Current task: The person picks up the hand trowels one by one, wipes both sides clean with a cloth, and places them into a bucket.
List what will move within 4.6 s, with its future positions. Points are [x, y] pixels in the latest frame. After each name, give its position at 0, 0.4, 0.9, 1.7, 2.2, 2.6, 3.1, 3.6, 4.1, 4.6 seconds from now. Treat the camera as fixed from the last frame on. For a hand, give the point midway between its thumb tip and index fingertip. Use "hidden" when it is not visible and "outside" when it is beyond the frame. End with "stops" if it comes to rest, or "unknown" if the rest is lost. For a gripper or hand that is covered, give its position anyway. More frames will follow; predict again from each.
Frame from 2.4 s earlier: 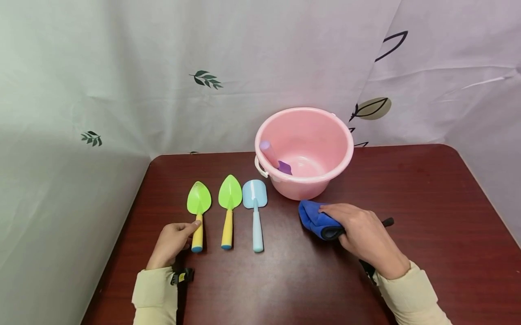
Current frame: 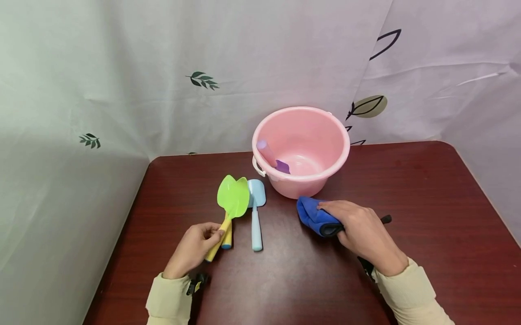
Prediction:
green trowel with yellow handle: [230, 215] [236, 214] [251, 222] [279, 227] [279, 230] [278, 228] [279, 227] [280, 225] stops
blue cloth with black trim: [322, 218] [322, 217] [318, 216] [311, 224] [311, 226] [310, 226] [311, 226] [312, 222] [315, 219] [329, 209]
left hand: [220, 233] [218, 232] [231, 234] [262, 233] [269, 233] [266, 232] [265, 230] [261, 229] [256, 228] [253, 228]
right hand: [330, 216] [331, 216] [329, 214] [316, 224] [312, 230] [308, 234] [306, 235] [310, 230] [318, 223] [339, 209]

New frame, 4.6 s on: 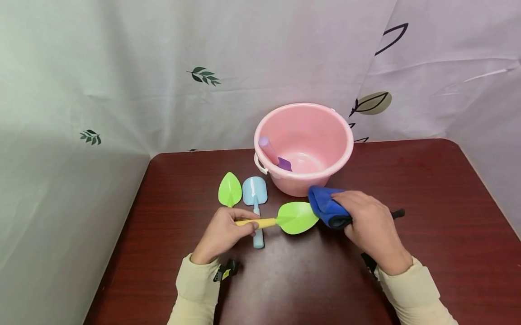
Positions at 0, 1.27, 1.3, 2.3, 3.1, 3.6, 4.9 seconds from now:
blue cloth with black trim: [331, 207] [315, 222] [315, 222] [316, 222] [320, 217] [322, 215] [329, 206]
left hand: [255, 225] [271, 228] [271, 227] [268, 226] [261, 225] [257, 224] [252, 223]
right hand: [342, 207] [315, 228] [315, 228] [316, 231] [324, 220] [330, 218] [335, 203]

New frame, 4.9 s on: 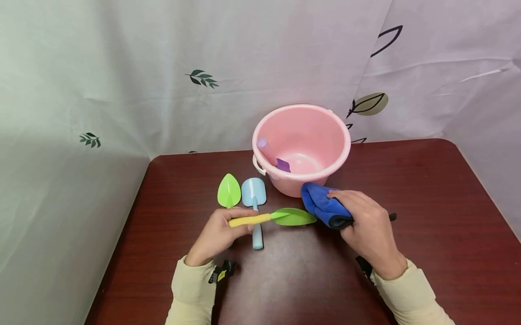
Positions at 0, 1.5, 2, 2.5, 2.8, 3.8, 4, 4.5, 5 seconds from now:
green trowel with yellow handle: [274, 217] [284, 216] [280, 221] [279, 222] [279, 220] [285, 215] [282, 214] [276, 212] [281, 212]
blue cloth with black trim: [327, 206] [315, 216] [310, 222] [309, 225] [309, 224] [320, 214] [323, 213] [333, 208] [327, 210]
left hand: [251, 224] [265, 224] [270, 227] [271, 227] [270, 225] [266, 222] [263, 221] [257, 219] [261, 220]
right hand: [333, 203] [317, 213] [310, 220] [313, 231] [313, 230] [328, 217] [329, 216] [342, 210] [332, 208]

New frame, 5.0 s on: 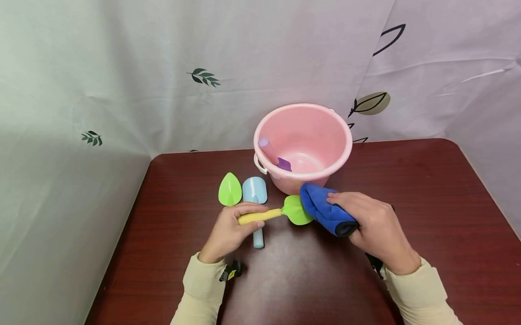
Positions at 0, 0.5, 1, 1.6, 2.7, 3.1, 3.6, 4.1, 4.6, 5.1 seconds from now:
green trowel with yellow handle: [282, 211] [286, 217] [280, 222] [281, 218] [285, 214] [282, 213] [279, 214] [273, 214] [266, 213] [262, 203]
blue cloth with black trim: [328, 209] [317, 220] [311, 224] [313, 222] [320, 216] [323, 214] [326, 212] stops
left hand: [263, 219] [270, 224] [273, 226] [272, 224] [265, 222] [263, 220] [259, 221] [252, 220] [237, 219] [231, 209]
right hand: [333, 207] [319, 221] [315, 225] [319, 227] [327, 218] [330, 215] [332, 215] [333, 214] [339, 213] [338, 213]

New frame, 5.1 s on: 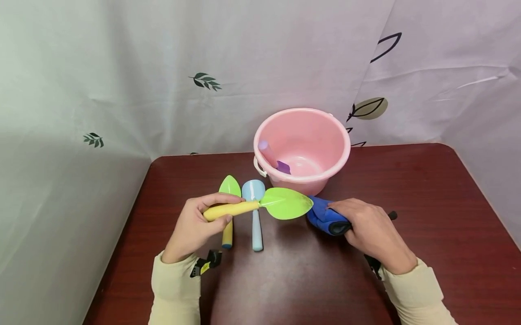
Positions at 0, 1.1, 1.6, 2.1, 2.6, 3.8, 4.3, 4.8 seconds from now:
green trowel with yellow handle: [261, 205] [280, 151] [287, 160] [289, 162] [291, 169] [320, 164] stops
left hand: [231, 211] [263, 150] [282, 158] [286, 162] [288, 167] [267, 165] [239, 178] [222, 197]

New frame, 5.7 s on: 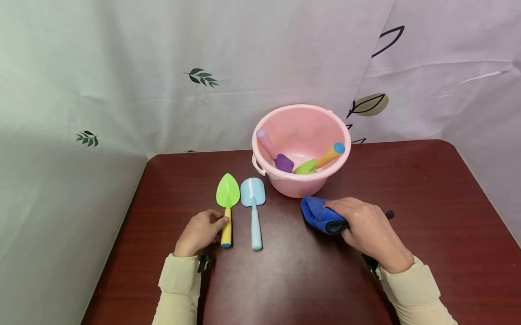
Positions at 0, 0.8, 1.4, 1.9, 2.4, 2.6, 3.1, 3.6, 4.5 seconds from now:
green trowel with yellow handle: [228, 209] [228, 208] [228, 207] [225, 204] [231, 204] [236, 207] [246, 214] [250, 219] [276, 227]
left hand: [220, 222] [222, 223] [223, 224] [219, 220] [221, 223] [225, 227] [230, 233] [233, 235] [255, 236]
right hand: [332, 215] [334, 215] [333, 214] [334, 214] [334, 214] [334, 213] [334, 210] [331, 209] [322, 215]

